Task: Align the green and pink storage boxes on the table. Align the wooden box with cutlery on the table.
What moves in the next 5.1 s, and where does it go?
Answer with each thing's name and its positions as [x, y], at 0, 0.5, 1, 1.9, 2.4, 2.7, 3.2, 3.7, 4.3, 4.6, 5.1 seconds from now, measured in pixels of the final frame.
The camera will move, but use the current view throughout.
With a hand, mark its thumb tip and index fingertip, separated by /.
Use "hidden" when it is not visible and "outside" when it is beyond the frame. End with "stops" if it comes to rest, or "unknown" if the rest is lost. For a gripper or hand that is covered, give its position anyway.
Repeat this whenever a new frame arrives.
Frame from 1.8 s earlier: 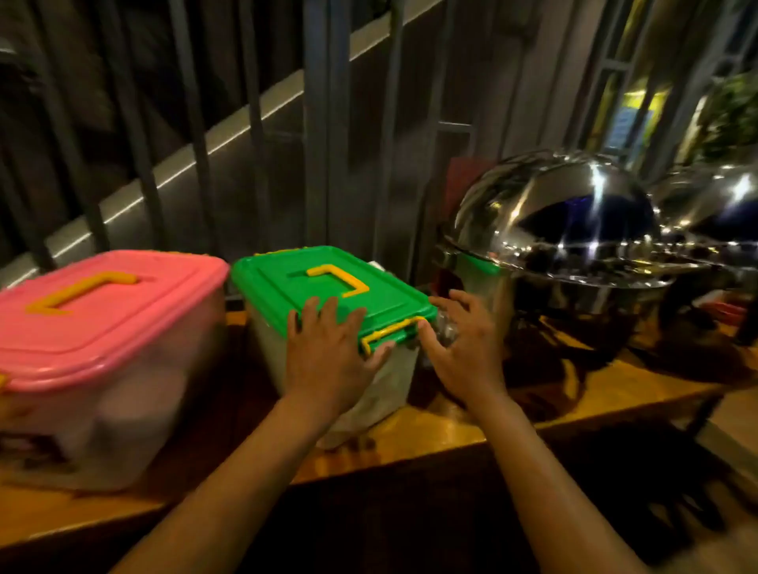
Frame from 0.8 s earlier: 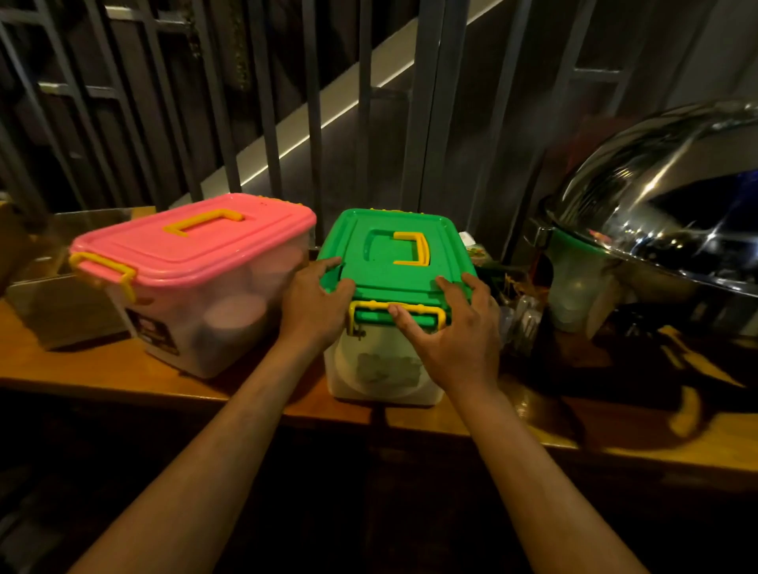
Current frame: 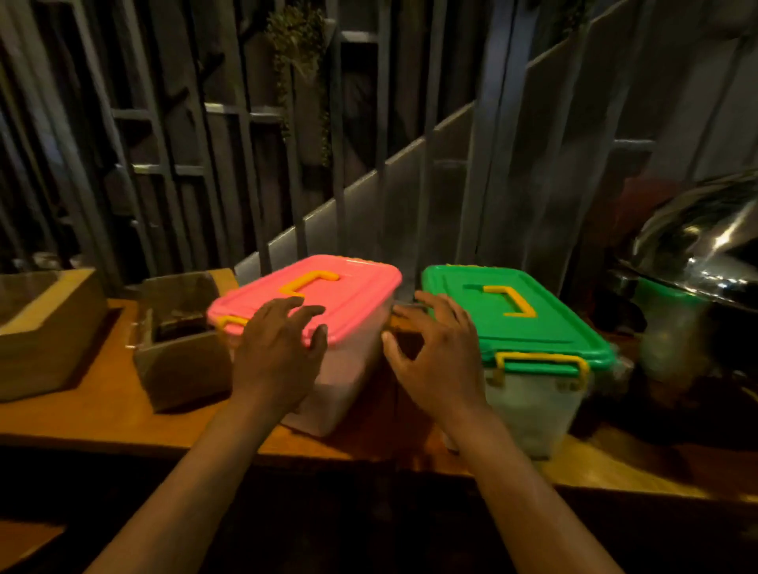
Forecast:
storage box with pink lid: [314, 334] [311, 336] [338, 342] [358, 343] [366, 342] stops
wooden box with dark chopsticks: [184, 337] [184, 337] [184, 337] [184, 337] [185, 330] [201, 334] [204, 346] [210, 342] [227, 344] stops
left hand: [320, 331]/[318, 310] [250, 303]/[251, 293] [287, 316]/[269, 303] [279, 349]/[280, 326] [145, 342]/[150, 333] [108, 334]/[122, 322] [135, 325]/[138, 295] [156, 336]/[156, 314] [155, 301]/[145, 298] [157, 314]/[142, 305] [151, 316]/[145, 303]
right hand: [389, 333]/[396, 310] [263, 347]/[282, 318] [341, 365]/[345, 330] [342, 373]/[360, 326] [169, 352]/[174, 335] [120, 342]/[159, 313] [150, 359]/[179, 326] [205, 353]/[217, 320] [200, 357]/[234, 318] [222, 361]/[259, 309] [224, 366]/[253, 311]

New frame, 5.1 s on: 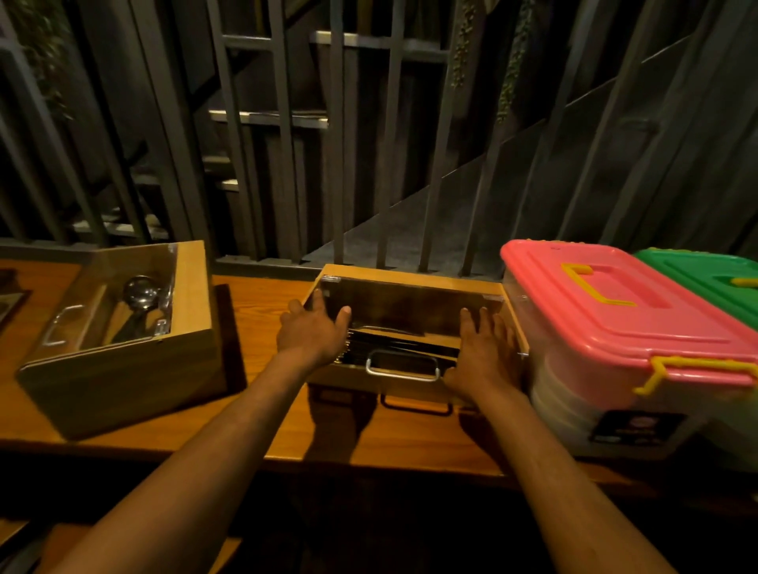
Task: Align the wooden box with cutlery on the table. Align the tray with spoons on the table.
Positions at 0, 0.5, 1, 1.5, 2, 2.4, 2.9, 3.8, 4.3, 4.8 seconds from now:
wooden box with dark chopsticks: [409, 335] [425, 337] stops
wooden box with metal ladles: [130, 335] [130, 335] [141, 328] [154, 337] [161, 334] [177, 321] [214, 319] [225, 318] stops
left hand: [343, 309]/[319, 290] [257, 327]/[257, 317] [38, 328]/[47, 311] [65, 356]/[78, 323] [58, 324]/[46, 279] [74, 319]/[81, 275] [127, 320]/[125, 272] outside outside outside
right hand: [442, 371]/[467, 305] [382, 382]/[387, 324] [108, 345]/[125, 308] [111, 323]/[161, 313] [141, 355]/[183, 302] [191, 332]/[217, 293] [235, 326]/[263, 291] [56, 348]/[75, 322] outside outside

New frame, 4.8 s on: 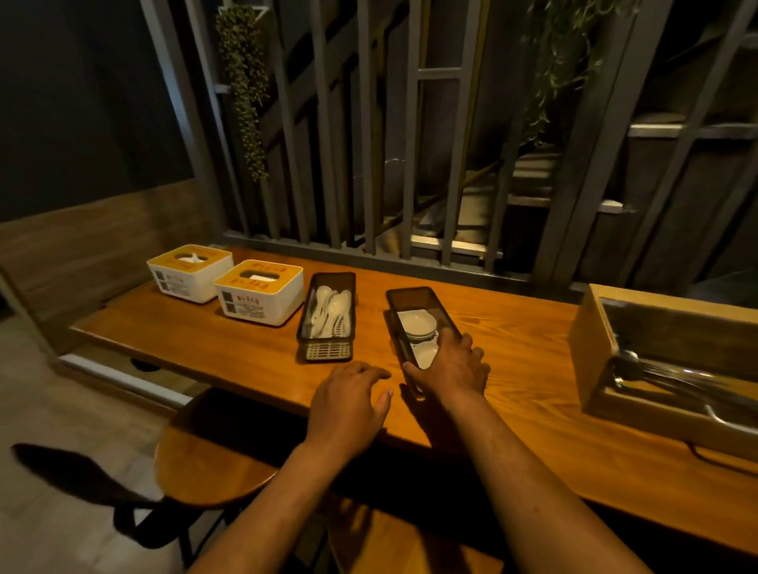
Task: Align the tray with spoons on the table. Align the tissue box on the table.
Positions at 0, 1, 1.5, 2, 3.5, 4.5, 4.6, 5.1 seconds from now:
dark tray with small white dishes: [423, 335] [504, 349] stops
dark tray with white spoons: [328, 316] [328, 316] [328, 316] [328, 309] [375, 322] stops
white tissue box with yellow lid: [259, 292] [259, 292] [259, 292] [259, 292] [259, 292] [265, 289] [271, 291] [282, 293]
left hand: [394, 382]/[391, 362] [461, 355]/[459, 321] [399, 341]/[406, 331] [261, 328]/[274, 321] [327, 332]/[341, 289] [227, 293]/[229, 265] [233, 296]/[236, 266] [240, 302]/[245, 270]
right hand: [406, 367]/[443, 334] [531, 380]/[556, 337] [466, 355]/[465, 325] [289, 328]/[330, 302] [386, 342]/[393, 314] [250, 309]/[258, 275] [256, 311]/[266, 277] [265, 316]/[279, 279]

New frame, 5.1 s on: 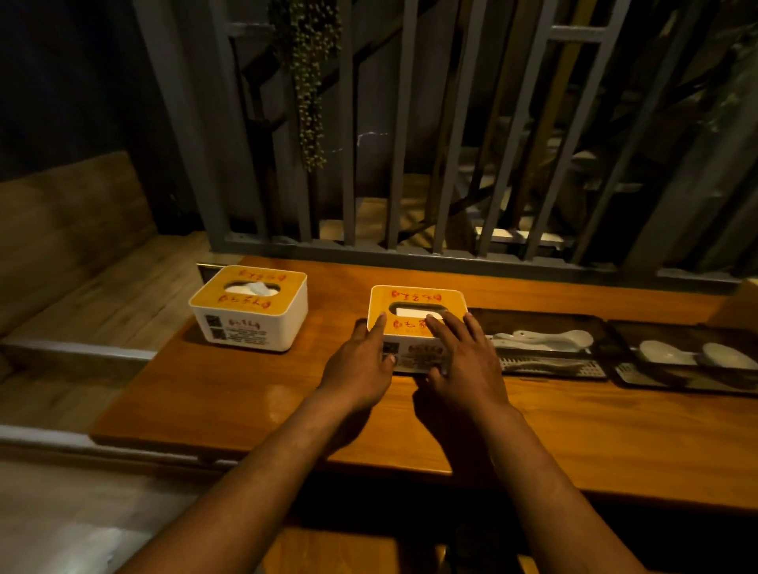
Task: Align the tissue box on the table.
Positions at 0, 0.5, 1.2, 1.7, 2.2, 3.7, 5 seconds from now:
white tissue box with yellow lid: [417, 327] [424, 325] [424, 325] [424, 325] [424, 325] [392, 254] [389, 250]
white tissue box with yellow lid: [251, 308] [256, 305] [321, 269] [327, 245] [319, 241] stops
left hand: [392, 352]/[383, 305] [234, 315]/[225, 283] [291, 272]/[294, 252] [299, 252]/[302, 227] [297, 257]/[304, 221] [368, 278]/[370, 237] [527, 358]/[522, 333]
right hand: [427, 365]/[433, 312] [285, 326]/[289, 292] [321, 291]/[327, 258] [318, 275]/[334, 231] [332, 276]/[330, 222] [390, 284]/[401, 242] [550, 361]/[548, 335]

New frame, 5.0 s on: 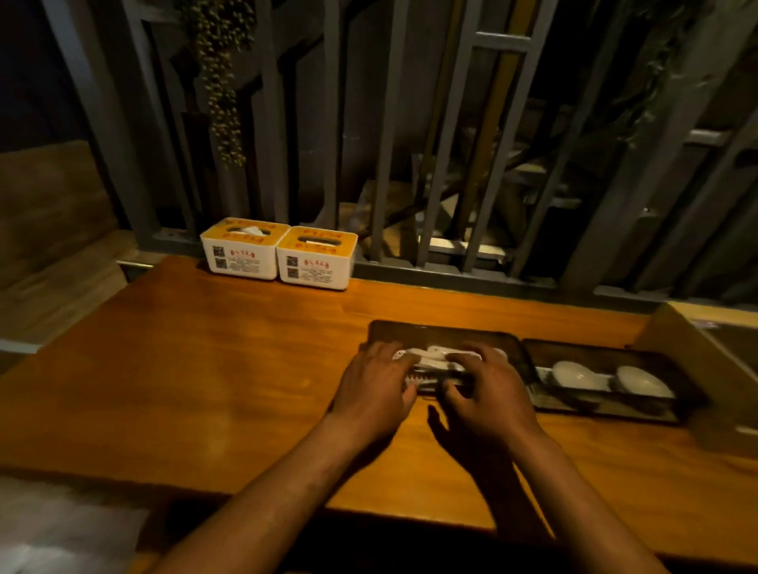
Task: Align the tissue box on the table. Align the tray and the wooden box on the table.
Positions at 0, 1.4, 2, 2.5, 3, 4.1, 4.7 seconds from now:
dark tray with small white dishes: [610, 381] [610, 381] [610, 381] [604, 381] [575, 372] [513, 286] [541, 293]
dark tray with white spoons: [448, 361] [405, 277] [408, 274] [401, 275] stops
left hand: [417, 379]/[419, 351] [389, 280]/[389, 256] [403, 288]/[404, 262] [582, 390]/[576, 367] [577, 403]/[573, 361] [494, 311]/[501, 271] [682, 341]/[667, 320]
right hand: [444, 383]/[448, 354] [415, 309]/[427, 261] [426, 298]/[433, 266] [604, 393]/[602, 365] [616, 417]/[610, 362] [528, 321]/[533, 275] [686, 339]/[667, 313]

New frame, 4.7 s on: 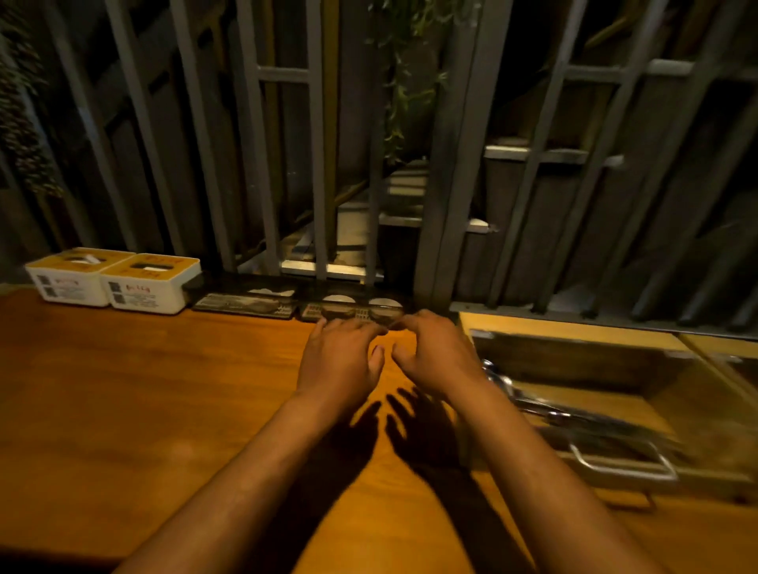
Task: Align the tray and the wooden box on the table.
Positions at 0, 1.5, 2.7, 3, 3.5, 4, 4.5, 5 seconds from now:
wooden box with dark chopsticks: [732, 391] [732, 391] [732, 391] [734, 409] [702, 394] [687, 369] [678, 341] [706, 339]
wooden box with metal ladles: [598, 402] [502, 330] [510, 327] stops
left hand: [393, 349]/[393, 329] [479, 332]/[472, 295] outside outside outside outside/[724, 346] [705, 351]/[670, 315] [698, 347]/[669, 311]
right hand: [406, 347]/[403, 322] [520, 341]/[523, 298] outside outside outside outside [724, 365]/[725, 312] [734, 366]/[725, 311]

